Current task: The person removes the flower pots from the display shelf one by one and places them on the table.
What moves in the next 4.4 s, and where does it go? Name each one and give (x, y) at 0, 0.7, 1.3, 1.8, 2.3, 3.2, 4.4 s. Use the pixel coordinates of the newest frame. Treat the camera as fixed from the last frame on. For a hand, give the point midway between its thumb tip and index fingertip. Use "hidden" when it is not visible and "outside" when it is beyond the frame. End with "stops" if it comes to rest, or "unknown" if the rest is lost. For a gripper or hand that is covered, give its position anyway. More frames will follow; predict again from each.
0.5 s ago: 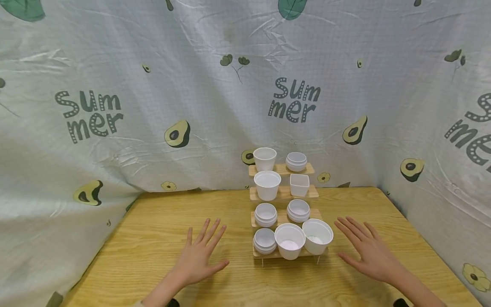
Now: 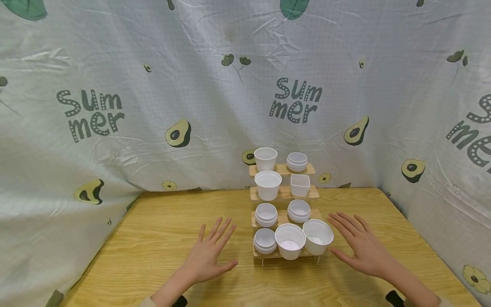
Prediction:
white tapered plastic flower pot: (318, 236) (318, 236) (318, 236) (318, 236) (317, 236) (322, 236) (341, 228)
left hand: (234, 242) (246, 241) (251, 238) stops
right hand: (325, 233) (311, 232) (306, 233) (305, 233) (304, 234) (310, 233) (329, 224)

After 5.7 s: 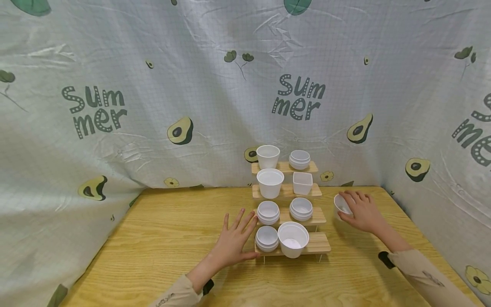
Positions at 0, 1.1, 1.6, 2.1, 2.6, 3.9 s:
white tapered plastic flower pot: (345, 206) (341, 199) stops
right hand: (335, 203) (331, 194) (329, 193) (329, 194) (330, 194) (330, 199)

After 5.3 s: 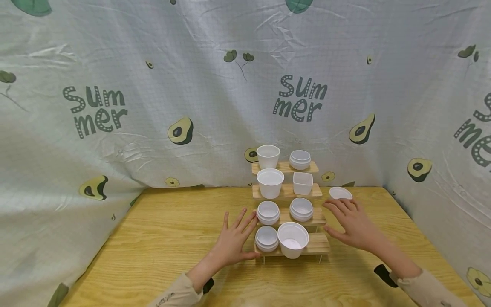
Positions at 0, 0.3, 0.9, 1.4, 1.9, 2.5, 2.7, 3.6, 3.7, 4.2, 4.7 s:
white tapered plastic flower pot: (293, 240) (293, 240) (293, 240) (293, 240) (293, 240) (293, 240) (292, 241) (293, 241) (294, 241) (302, 242) (312, 244)
right hand: (320, 216) (313, 220) (298, 227) (285, 235) (280, 242) (279, 245) (279, 244) (280, 245) (280, 245) (287, 247) (297, 248)

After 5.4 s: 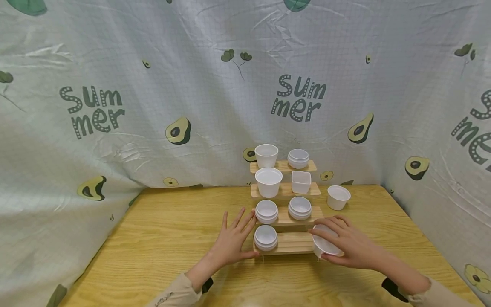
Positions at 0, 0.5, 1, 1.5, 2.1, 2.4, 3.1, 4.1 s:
white tapered plastic flower pot: (328, 240) (337, 235) (346, 229) (353, 219) (357, 209) (360, 206) (365, 201) (364, 198)
right hand: (310, 244) (321, 236) (330, 229) (338, 219) (344, 207) (347, 203) (352, 198) (352, 193)

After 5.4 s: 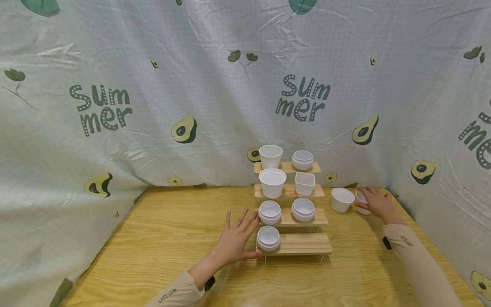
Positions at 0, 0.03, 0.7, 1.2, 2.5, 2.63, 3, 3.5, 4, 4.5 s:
right hand: (353, 197) (353, 197) (355, 196) (355, 197) (348, 205) (346, 206) (340, 211) (328, 215) (315, 220) (302, 225)

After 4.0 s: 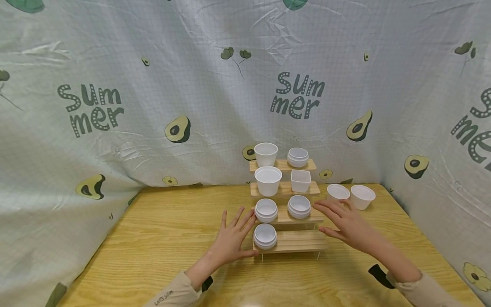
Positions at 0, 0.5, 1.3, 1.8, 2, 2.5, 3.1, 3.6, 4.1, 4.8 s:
small round white ribbed flower pot: (265, 236) (265, 236) (265, 236) (265, 236) (265, 236) (265, 236) (265, 237) (267, 238) (275, 239) (288, 239)
right hand: (311, 217) (298, 222) (276, 236) (263, 242) (259, 244) (256, 246) (256, 246) (258, 245) (265, 246) (276, 245)

